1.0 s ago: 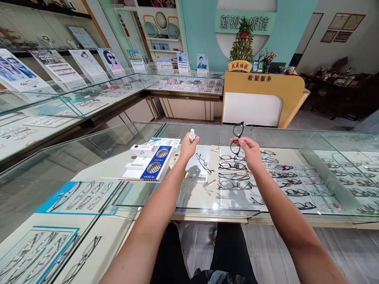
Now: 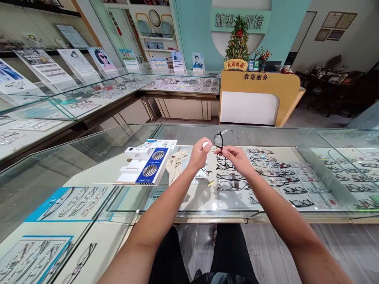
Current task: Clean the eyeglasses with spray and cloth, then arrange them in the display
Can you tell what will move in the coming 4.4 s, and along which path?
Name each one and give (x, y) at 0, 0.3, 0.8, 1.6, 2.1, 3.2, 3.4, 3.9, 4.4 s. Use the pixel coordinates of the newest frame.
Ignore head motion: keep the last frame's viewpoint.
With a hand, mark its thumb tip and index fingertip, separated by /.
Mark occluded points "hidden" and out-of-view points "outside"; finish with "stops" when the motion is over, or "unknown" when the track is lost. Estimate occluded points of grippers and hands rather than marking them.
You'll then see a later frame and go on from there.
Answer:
black round-frame eyeglasses: (220, 149) (226, 143) (228, 141) (228, 142) (228, 142) (240, 108) (240, 98) (229, 104) (227, 105)
small white spray bottle: (205, 146) (211, 149) (193, 136) (194, 141) stops
beige cleaning cloth: (176, 163) (176, 163) (176, 163) (176, 163) (177, 168) (264, 131) (249, 114) (228, 124) (222, 123)
left hand: (211, 141)/(209, 149) (220, 148)/(213, 152) (196, 139)/(195, 137) (186, 146)/(187, 139) (181, 157)/(176, 155) (217, 112)/(210, 115) (229, 111)/(223, 114) (236, 116)/(223, 119) (237, 120)/(230, 120)
right hand: (222, 150)/(218, 155) (228, 144)/(224, 148) (230, 142)/(224, 145) (231, 142)/(226, 147) (231, 142)/(227, 147) (244, 106)/(234, 110) (244, 97)/(233, 103) (232, 103)/(224, 113) (229, 105)/(222, 109)

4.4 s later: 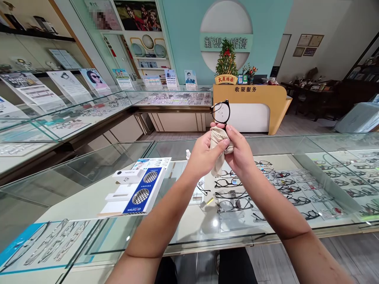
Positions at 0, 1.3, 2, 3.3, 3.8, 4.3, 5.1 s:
black round-frame eyeglasses: (222, 124) (222, 128) (213, 142) (216, 145) (218, 143) (227, 129) (228, 129)
beige cleaning cloth: (219, 146) (220, 155) (200, 144) (203, 141) (209, 145) (202, 128) (209, 134)
left hand: (234, 139)/(226, 137) (223, 136)/(222, 147) (197, 117)/(206, 135) (218, 132)/(209, 132) (218, 133)/(210, 132) (183, 109)/(196, 115) (203, 123)/(201, 135)
right hand: (225, 124)/(217, 128) (225, 126)/(214, 132) (213, 138)/(208, 146) (214, 140)/(211, 152) (216, 137)/(214, 151) (229, 124)/(222, 134) (226, 132)/(225, 139)

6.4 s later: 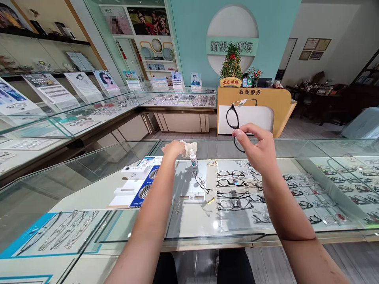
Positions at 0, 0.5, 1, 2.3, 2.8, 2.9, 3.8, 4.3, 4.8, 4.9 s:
black round-frame eyeglasses: (236, 129) (233, 132) (236, 141) (223, 120) (224, 121) (223, 121) (221, 122) (220, 122) (222, 120) (223, 120)
left hand: (185, 143)/(182, 146) (205, 132)/(194, 107) (229, 149)/(217, 120) (212, 133)/(193, 109) (213, 131)/(197, 110) (214, 131)/(198, 111) (214, 135)/(194, 110) (213, 138)/(186, 111) (213, 137)/(189, 110) (214, 136)/(191, 110)
right hand: (236, 131)/(236, 139) (236, 129)/(234, 141) (236, 138)/(238, 149) (241, 134)/(250, 119) (241, 134)/(251, 120) (241, 134)/(251, 120) (239, 136)/(249, 122) (238, 137)/(243, 122) (241, 137)/(251, 120) (242, 136)/(253, 119)

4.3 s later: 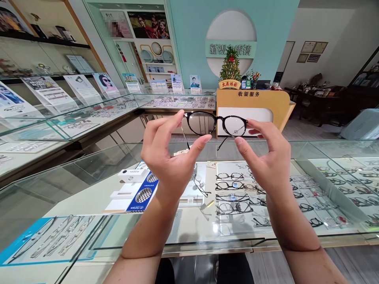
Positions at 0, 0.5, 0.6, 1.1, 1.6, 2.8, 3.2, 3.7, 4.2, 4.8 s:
black round-frame eyeglasses: (218, 124) (219, 123) (221, 123) (227, 122) (220, 122) (225, 128) (228, 128) (226, 128) (222, 127) (230, 126)
left hand: (211, 140)/(183, 113) (211, 139)/(186, 112) (212, 139)/(188, 112) (215, 134)/(199, 116) (213, 134)/(187, 114) (219, 142)/(187, 118) (221, 140)/(197, 120) (221, 142)/(193, 118) (214, 137)/(191, 116) (222, 129)/(229, 136)
right hand: (237, 140)/(241, 124) (240, 139)/(249, 122) (241, 139)/(251, 121) (243, 140)/(258, 113) (240, 140)/(250, 112) (259, 125)/(253, 121) (259, 121)/(253, 119) (258, 121)/(253, 123) (257, 122)/(252, 128) (231, 140)/(228, 138)

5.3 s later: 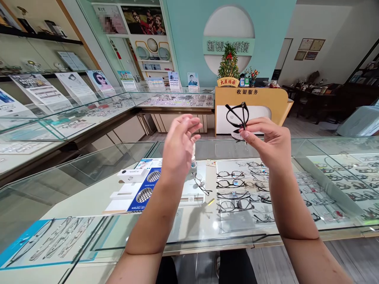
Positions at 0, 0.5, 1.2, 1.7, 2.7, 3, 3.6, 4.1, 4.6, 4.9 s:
black round-frame eyeglasses: (238, 122) (226, 144) (229, 166) stops
thin metal-frame eyeglasses: (201, 185) (201, 185) (201, 185) (203, 187) (212, 162) (219, 167) stops
left hand: (189, 118)/(192, 119) (89, 117)/(119, 113) (158, 140)/(162, 142) (202, 174)/(195, 184) (211, 162)/(214, 163) (218, 169)/(224, 171) (218, 165)/(216, 165) (217, 165)/(214, 166) (217, 164)/(215, 166) (220, 167)/(217, 168)
right hand: (239, 133)/(240, 136) (227, 150)/(227, 151) (230, 168)/(230, 170) (227, 159)/(227, 163) (230, 156)/(226, 164) (223, 165)/(226, 173) (221, 165)/(221, 170) (221, 164)/(222, 169) (240, 152)/(239, 150) (224, 161)/(234, 151)

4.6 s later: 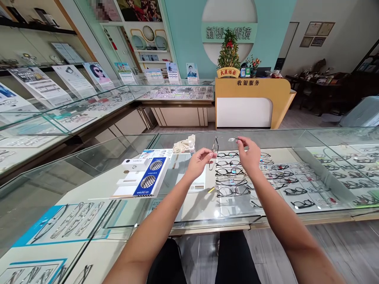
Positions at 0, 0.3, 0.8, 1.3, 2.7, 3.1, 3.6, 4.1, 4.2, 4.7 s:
small white spray bottle: hidden hidden hidden hidden (195, 151) (197, 152) (197, 153) (205, 157) (199, 150) (201, 151)
thin metal-frame eyeglasses: (215, 153) (216, 153) (209, 148) (212, 149) (221, 149) (215, 152) (218, 150) (221, 148) (223, 147) (227, 144)
left hand: (214, 153)/(212, 156) (217, 155)/(215, 157) (212, 151)/(209, 153) (214, 154)/(212, 155) (190, 143)/(197, 151) (203, 148)/(203, 156) (202, 147)/(203, 155) (211, 153)/(208, 158) (205, 150)/(203, 153) (206, 155)/(205, 149)
right hand: (237, 141)/(236, 140) (221, 150)/(231, 141) (232, 154)/(230, 139) (215, 160)/(214, 150) (222, 151)/(217, 156) (215, 157)/(211, 163) (218, 154)/(213, 160) (221, 151)/(215, 156) (223, 149)/(217, 154) (226, 146)/(220, 150)

